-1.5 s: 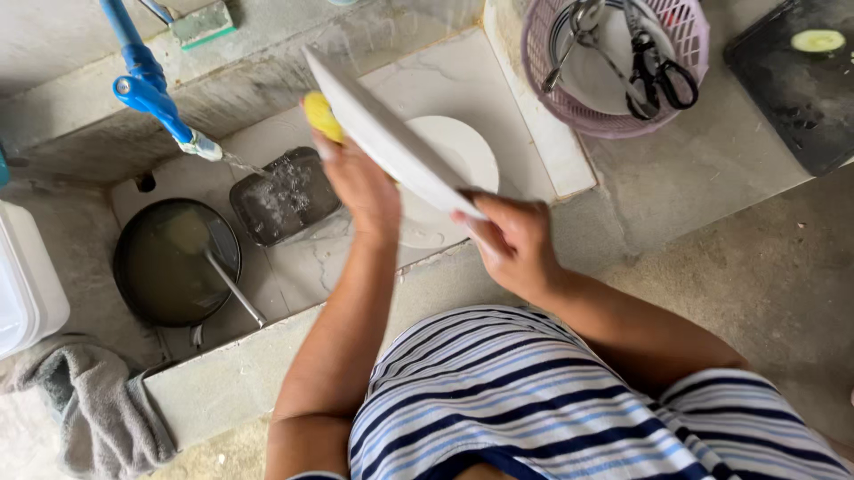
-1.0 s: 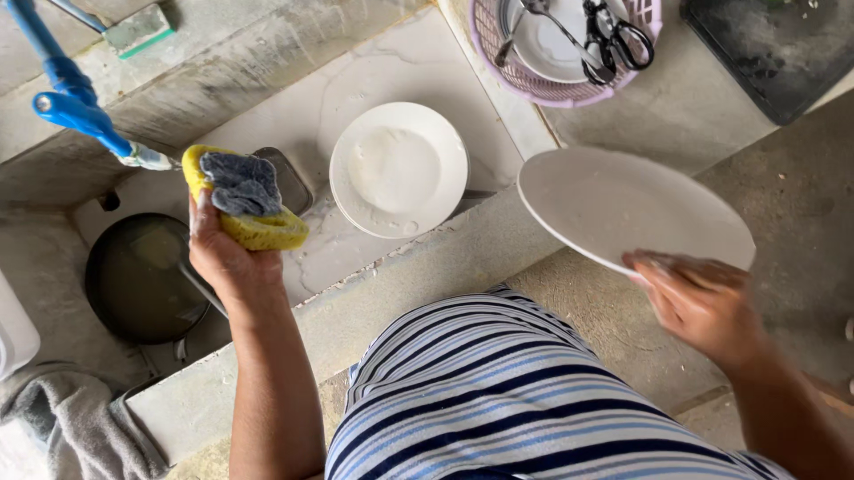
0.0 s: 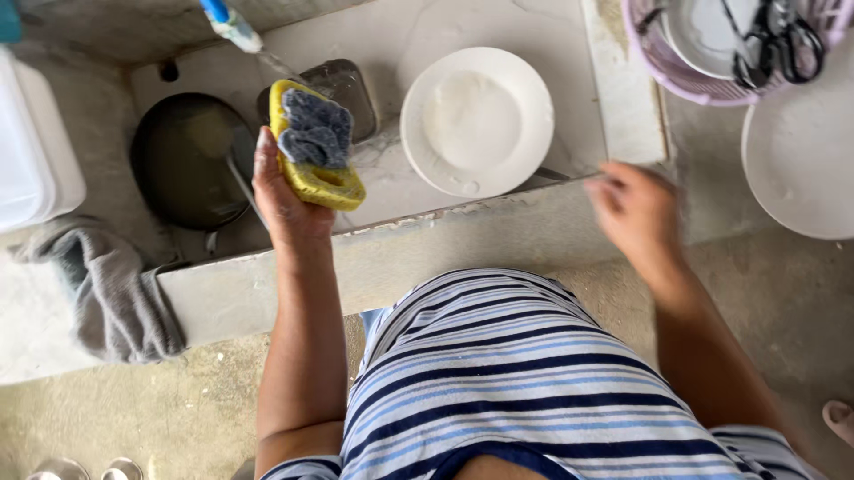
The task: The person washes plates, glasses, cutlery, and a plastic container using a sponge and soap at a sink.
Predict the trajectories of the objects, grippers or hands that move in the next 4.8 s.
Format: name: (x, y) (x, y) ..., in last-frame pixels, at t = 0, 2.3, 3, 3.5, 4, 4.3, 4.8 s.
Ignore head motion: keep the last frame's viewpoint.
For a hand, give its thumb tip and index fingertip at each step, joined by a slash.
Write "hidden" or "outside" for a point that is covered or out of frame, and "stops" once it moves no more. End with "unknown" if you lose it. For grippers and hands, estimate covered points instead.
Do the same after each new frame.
yellow and blue sponge: (315, 144) hidden outside (387, 108) (359, 86) (386, 68) (511, 39)
deep cream plate with wide rim: (476, 123) outside outside (358, 89) (308, 117) (459, 39) (457, 72)
left hand: (261, 131)/(290, 115) outside outside (354, 90)/(378, 73) (366, 114)/(345, 79) (443, 81)/(395, 39) (522, 100)/(474, 47)
right hand: (594, 189)/(608, 171) (542, 48)/(561, 22) (514, 9)/outside (435, 66)/(432, 73) (386, 68)/(383, 69) (546, 25)/(538, 16) (545, 34)/(536, 28)

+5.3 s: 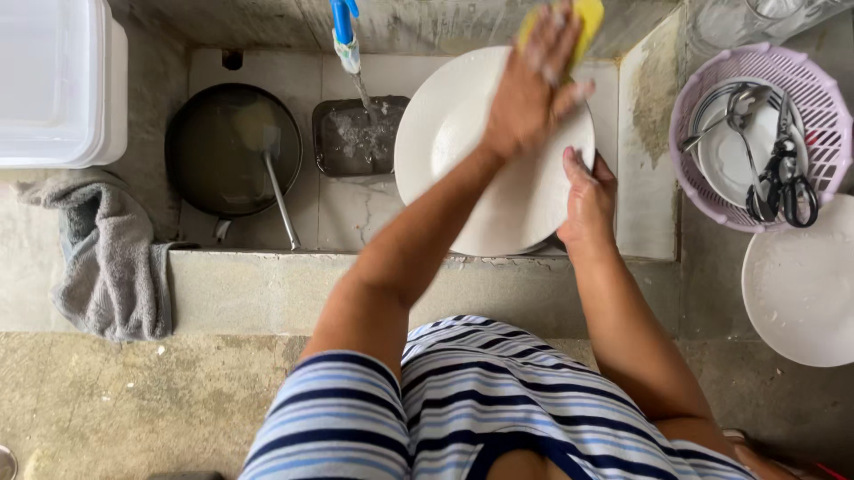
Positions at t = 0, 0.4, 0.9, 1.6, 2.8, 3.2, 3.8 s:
yellow and blue sponge: (566, 29) (434, 102) (458, 177) hidden (429, 145) (417, 150) (369, 169)
deep cream plate with wide rim: (491, 152) (566, 65) (496, 40) (418, 97) (807, 290) (795, 311) (795, 311)
flat pale pinkish plate: (485, 102) (485, 102) (485, 102) (485, 102) (485, 102) (485, 102) (497, 151)
left hand: (591, 88)/(573, 21) (468, 106)/(459, 87) (456, 133)/(425, 103) (456, 115)/(480, 75) (423, 128)/(423, 118) (410, 133)/(411, 127) (357, 156)/(359, 151)
right hand: (573, 147)/(576, 129) (608, 122)/(604, 109) (539, 111)/(532, 105) (518, 134)/(519, 122) (831, 343)/(833, 343) (778, 257)/(822, 269) (545, 181)/(552, 173)

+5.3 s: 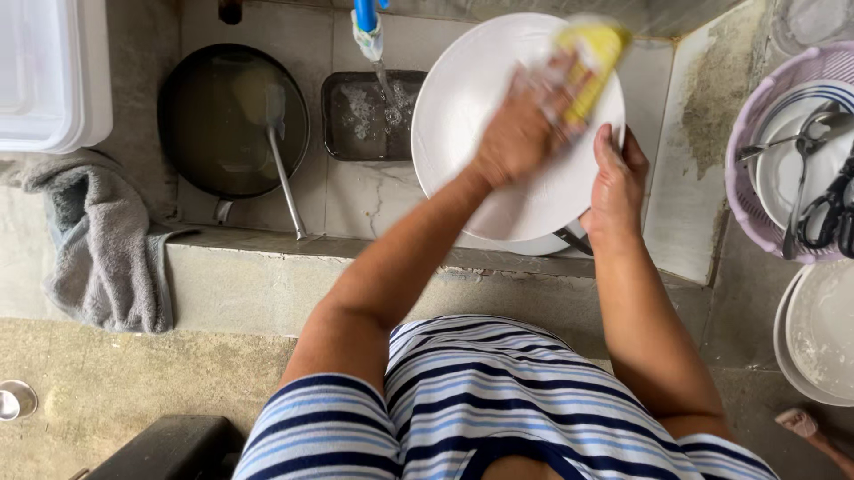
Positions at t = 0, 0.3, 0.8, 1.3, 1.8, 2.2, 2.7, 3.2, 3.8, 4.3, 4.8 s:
yellow and blue sponge: (590, 64) (552, 185) (567, 96) (487, 158) (446, 165) (452, 200) (430, 170) (404, 135) (402, 150) (363, 172) (364, 163)
flat pale pinkish plate: (514, 131) (582, 101) (463, 234) (519, 99) (500, 97) (505, 91) (539, 113) outside outside stops
blue-handled knife: (574, 241) (574, 241) (574, 241) (574, 241) (574, 241) (574, 241) (574, 241) (574, 241) (574, 241) (537, 201) (519, 168)
left hand: (577, 130)/(580, 75) (546, 243)/(553, 189) (549, 122)/(558, 80) (520, 161)/(513, 152) (482, 169)/(475, 155) (486, 177)/(460, 152) (436, 122)/(485, 96) (365, 109)/(404, 103) (355, 129)/(389, 110) (313, 160)/(342, 133) (315, 151)/(348, 130)
right hand: (619, 123)/(605, 107) (656, 128)/(640, 107) (603, 157)/(605, 133) (587, 157)/(587, 137) (571, 137)/(578, 129) (537, 161)/(537, 152) (540, 179)/(531, 174) (807, 308)/(800, 312) (792, 311)/(815, 319) (507, 200)/(504, 173) (520, 208)/(512, 203)

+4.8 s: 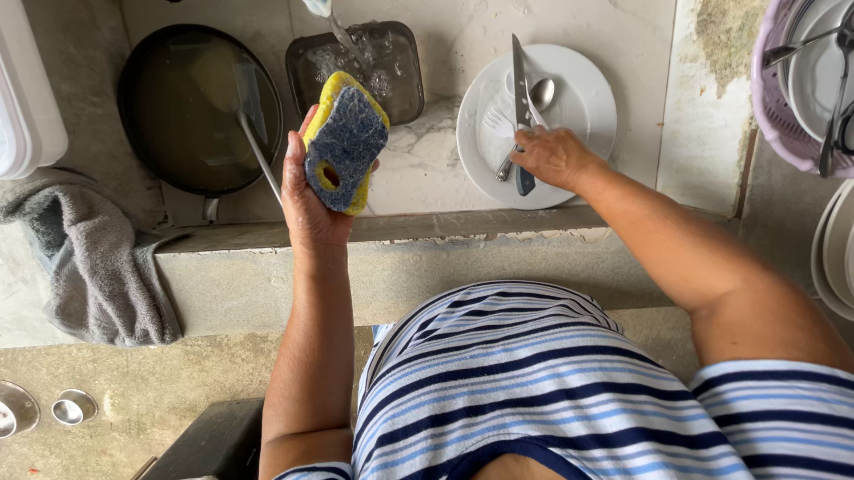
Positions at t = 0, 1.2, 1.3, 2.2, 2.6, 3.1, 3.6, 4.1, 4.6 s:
yellow and blue sponge: (344, 143) (361, 88) (357, 82) (386, 102) (435, 103) (444, 70) (405, 113) (479, 105) (441, 102)
blue-handled knife: (522, 117) (358, 115) (405, 125) (375, 24) (481, 22) (666, 83) outside stops
metal spoon and white plastic spoon: (534, 107) (534, 107) (534, 107) (534, 107) (534, 107) (534, 107) (524, 110) (504, 174) (462, 155)
left hand: (286, 139)/(321, 107) (398, 84)/(382, 88) (376, 65)/(355, 88) (382, 76)/(416, 76) (457, 84)/(462, 97) (417, 40)/(431, 44) (379, 97)/(385, 83) (490, 149)/(498, 125) (439, 64)/(446, 99)
right hand: (527, 160)/(518, 156) (417, 147)/(433, 135) (441, 148)/(451, 137) (394, 83)/(401, 87) (469, 91)/(470, 89) outside (521, 123)/(533, 127) (491, 146)/(484, 156) (476, 161)/(483, 171)

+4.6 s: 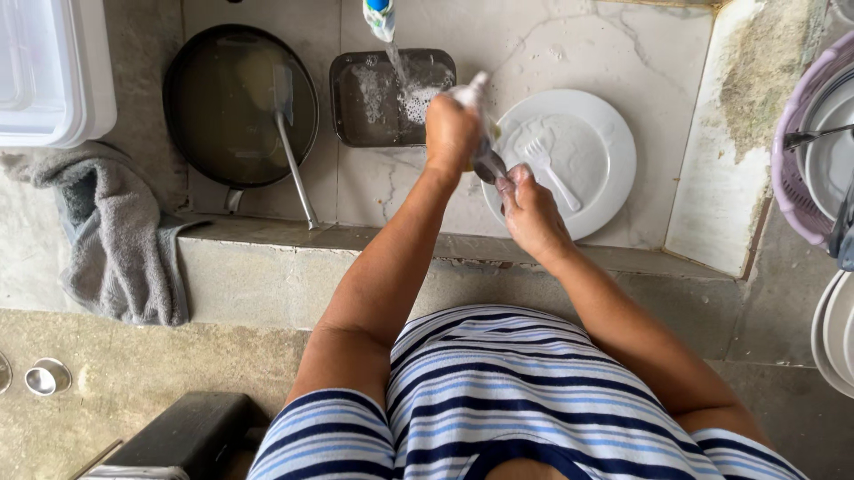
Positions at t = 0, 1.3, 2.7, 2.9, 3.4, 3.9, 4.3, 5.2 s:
yellow and blue sponge: (478, 117) (457, 83) (502, 95) (481, 82) (447, 106) (507, 144) (442, 100) (493, 107)
metal spoon and white plastic spoon: (494, 168) (517, 117) (575, 137) (843, 174) (812, 153) stops
white plastic fork: (550, 173) (550, 173) (550, 173) (550, 173) (550, 156) (525, 169) (503, 137) outside
left hand: (481, 82)/(482, 115) (494, 81)/(465, 67) (504, 60)/(508, 67) (479, 44)/(476, 42) (417, 67)/(437, 62) (528, 154)/(508, 149) (422, 55)/(448, 75) (502, 82)/(494, 80)
right hand: (503, 177)/(507, 187) (526, 156)/(526, 160) (607, 212)/(600, 183) (845, 230)/(847, 216) (546, 181)/(566, 171) (518, 177)/(528, 182) (519, 172)/(517, 183) (846, 172)/outside

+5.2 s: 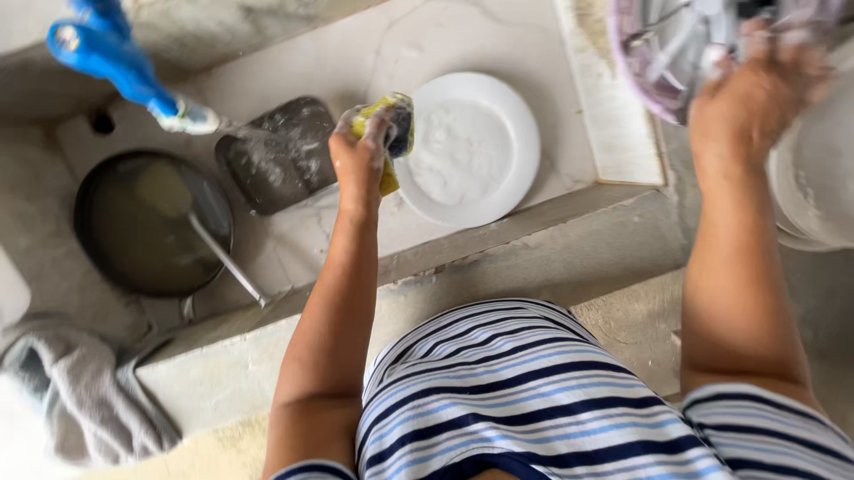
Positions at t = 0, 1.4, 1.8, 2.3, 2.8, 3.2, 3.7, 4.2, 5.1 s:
yellow and blue sponge: (387, 136) hidden hidden hidden hidden outside outside outside (314, 101)
bright white rimmed plate: (462, 149) (495, 97) (498, 88) (469, 9) outside outside (437, 23) (446, 34) (472, 21)
white plastic fork: (721, 27) outside stops
left hand: (381, 113)/(378, 111) outside outside unknown
right hand: (732, 65)/(749, 34) (555, 111)/(570, 115) (564, 119)/(573, 97) (542, 42)/(552, 9) (533, 15)/outside (535, 5)/outside (548, 32)/(541, 31) (571, 38)/(558, 23) (562, 51)/(562, 22)

